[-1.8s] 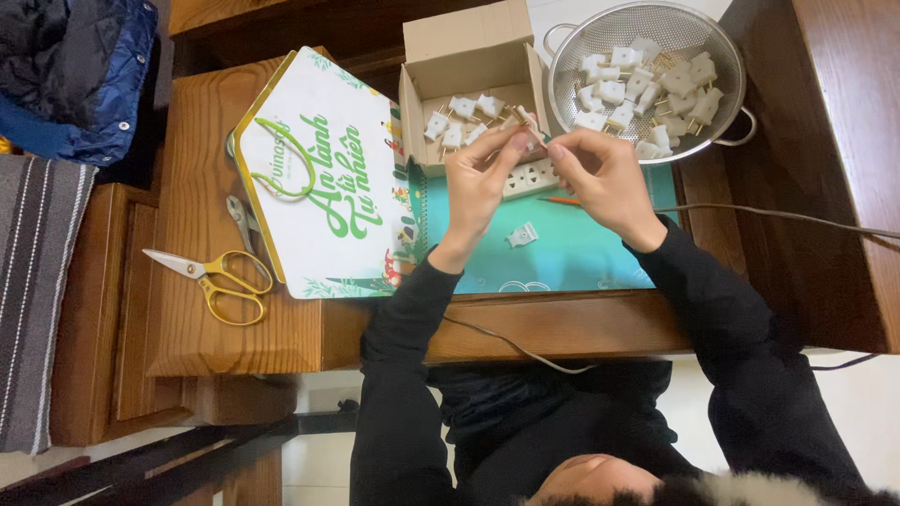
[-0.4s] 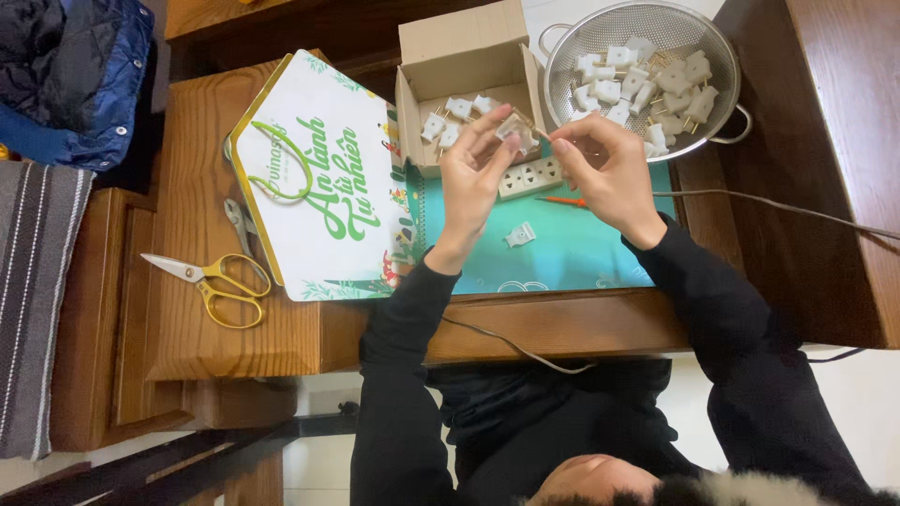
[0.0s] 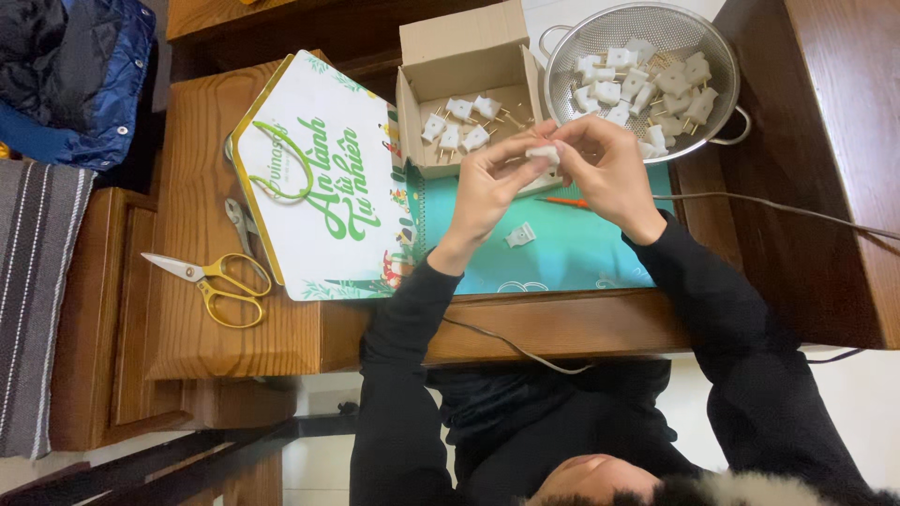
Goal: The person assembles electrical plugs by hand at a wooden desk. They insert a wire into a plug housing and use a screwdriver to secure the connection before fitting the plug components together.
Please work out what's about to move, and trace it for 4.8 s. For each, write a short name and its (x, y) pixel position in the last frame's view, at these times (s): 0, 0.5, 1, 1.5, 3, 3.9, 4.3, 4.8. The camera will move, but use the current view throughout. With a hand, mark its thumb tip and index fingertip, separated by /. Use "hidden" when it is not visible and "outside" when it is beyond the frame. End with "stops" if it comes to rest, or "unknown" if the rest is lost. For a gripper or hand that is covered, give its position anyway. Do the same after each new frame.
left hand: (554, 167)/(552, 143) (526, 144)/(535, 126) (469, 123)/(453, 113) (498, 130)/(500, 119) (533, 155)/(533, 135) (537, 159)/(545, 144) (537, 164)/(542, 146) (545, 165)/(542, 146)
right hand: (555, 144)/(550, 138) (548, 150)/(554, 145) (559, 165)/(561, 164) (563, 153)/(571, 156) (536, 166)/(550, 158) (554, 153)/(553, 135) stops

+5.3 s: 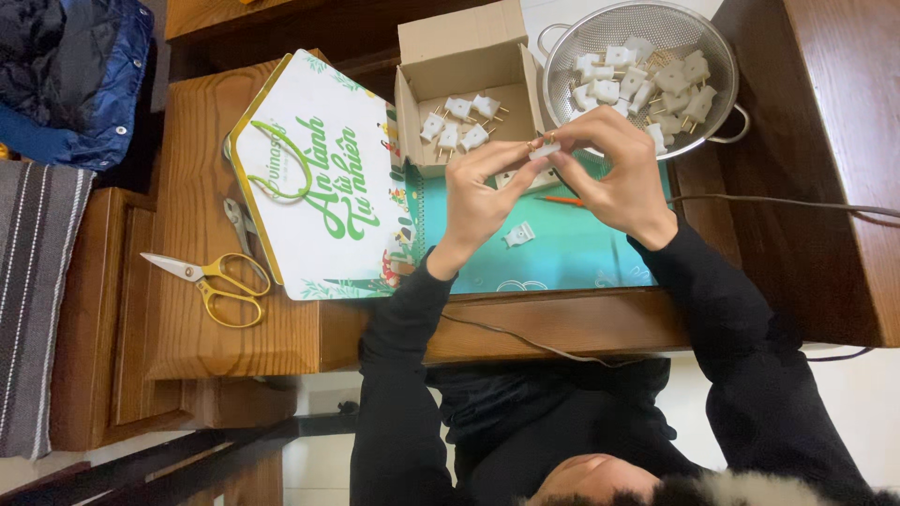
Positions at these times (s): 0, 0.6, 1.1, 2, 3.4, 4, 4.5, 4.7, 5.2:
white plug body with brass pins: (544, 150) (543, 150) (547, 147) (546, 151) (545, 149) (544, 151) (506, 133) (507, 134) (530, 163)
dark electrical cord: (731, 197) (728, 200) (730, 201) (732, 205) (738, 200) (740, 202) (733, 202) (733, 204) (731, 178)
left hand: (544, 162)/(539, 144) (534, 155)/(536, 143) (542, 158)/(537, 140) (550, 166)/(544, 139) (550, 161)/(544, 136) (555, 167)/(546, 138) (510, 139)/(501, 119) (510, 139)/(501, 121) (541, 170)/(529, 158)
right hand: (554, 149)/(550, 134) (548, 156)/(547, 138) (554, 148)/(553, 134) (553, 157)/(553, 138) (552, 160)/(554, 144) (552, 155)/(554, 141) (538, 162)/(535, 155) (535, 169)/(535, 161) (542, 165)/(544, 153)

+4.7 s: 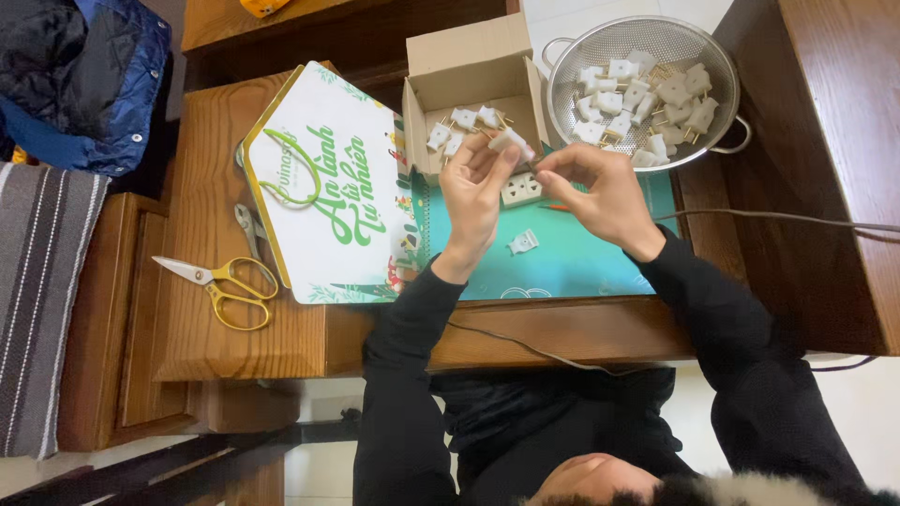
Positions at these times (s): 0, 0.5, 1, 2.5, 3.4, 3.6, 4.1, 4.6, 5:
white plug body with brass pins: (512, 145) (534, 172) (549, 197) (553, 194) (553, 209) (552, 219) (552, 220) (549, 224) (556, 228)
dark electrical cord: (734, 212) (732, 187) (735, 154) (732, 185) (735, 186) (732, 164) (734, 172) (733, 176) (733, 184)
left hand: (515, 149)/(506, 132) (545, 179)/(534, 167) (543, 201)/(550, 208) (550, 188)/(559, 186) (553, 212)/(558, 209) (549, 217)/(557, 224) (546, 225)/(558, 230) (546, 221)/(557, 232) (558, 223)/(558, 241)
right hand: (540, 178)/(539, 170) (546, 174)/(548, 163) (553, 215)/(558, 193) (560, 198)/(563, 185) (563, 217)/(563, 216) (565, 222)/(563, 227) (560, 222)/(564, 231) (557, 234)/(557, 235) (559, 238)/(563, 244)

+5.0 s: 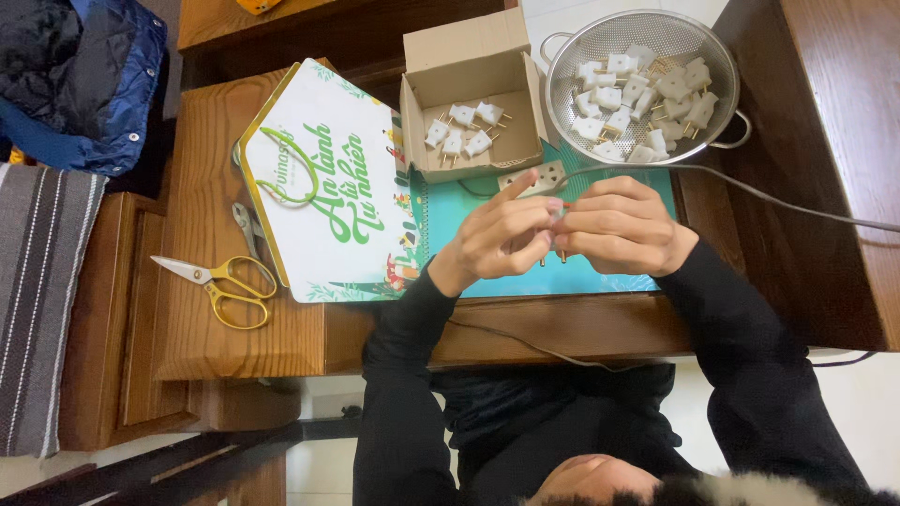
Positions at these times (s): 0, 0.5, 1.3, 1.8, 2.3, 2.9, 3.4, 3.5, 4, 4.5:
white plug body with brass pins: (554, 225) (555, 207) (548, 182) (506, 146) (493, 136) (527, 166) (546, 184) (545, 185) (540, 174) (543, 171)
white plug cover half: (527, 239) (527, 239) (527, 239) (527, 239) (518, 240) (583, 178) (558, 170) (556, 168) (543, 154) (548, 153)
dark electrical cord: (731, 180) (733, 192) (734, 207) (717, 190) (694, 181) (735, 187) (737, 189) (737, 191) (734, 201) (735, 198)
left hand: (556, 219)/(555, 237) (551, 212)/(561, 220) (547, 182)/(546, 170) (508, 151)/(505, 133) (501, 143)/(490, 121) (527, 168)/(530, 159) (543, 181)/(548, 186) (541, 178)/(546, 180) (537, 169)/(535, 162) (543, 172)/(537, 160)
right hand: (557, 235)/(561, 241) (548, 226)/(558, 219) (553, 182)/(559, 168) (553, 188)/(555, 190) (528, 251)/(528, 229) (595, 196)/(581, 184) (557, 175)/(563, 157) (558, 170)/(556, 156) (554, 170)/(555, 149) (562, 155)/(556, 148)

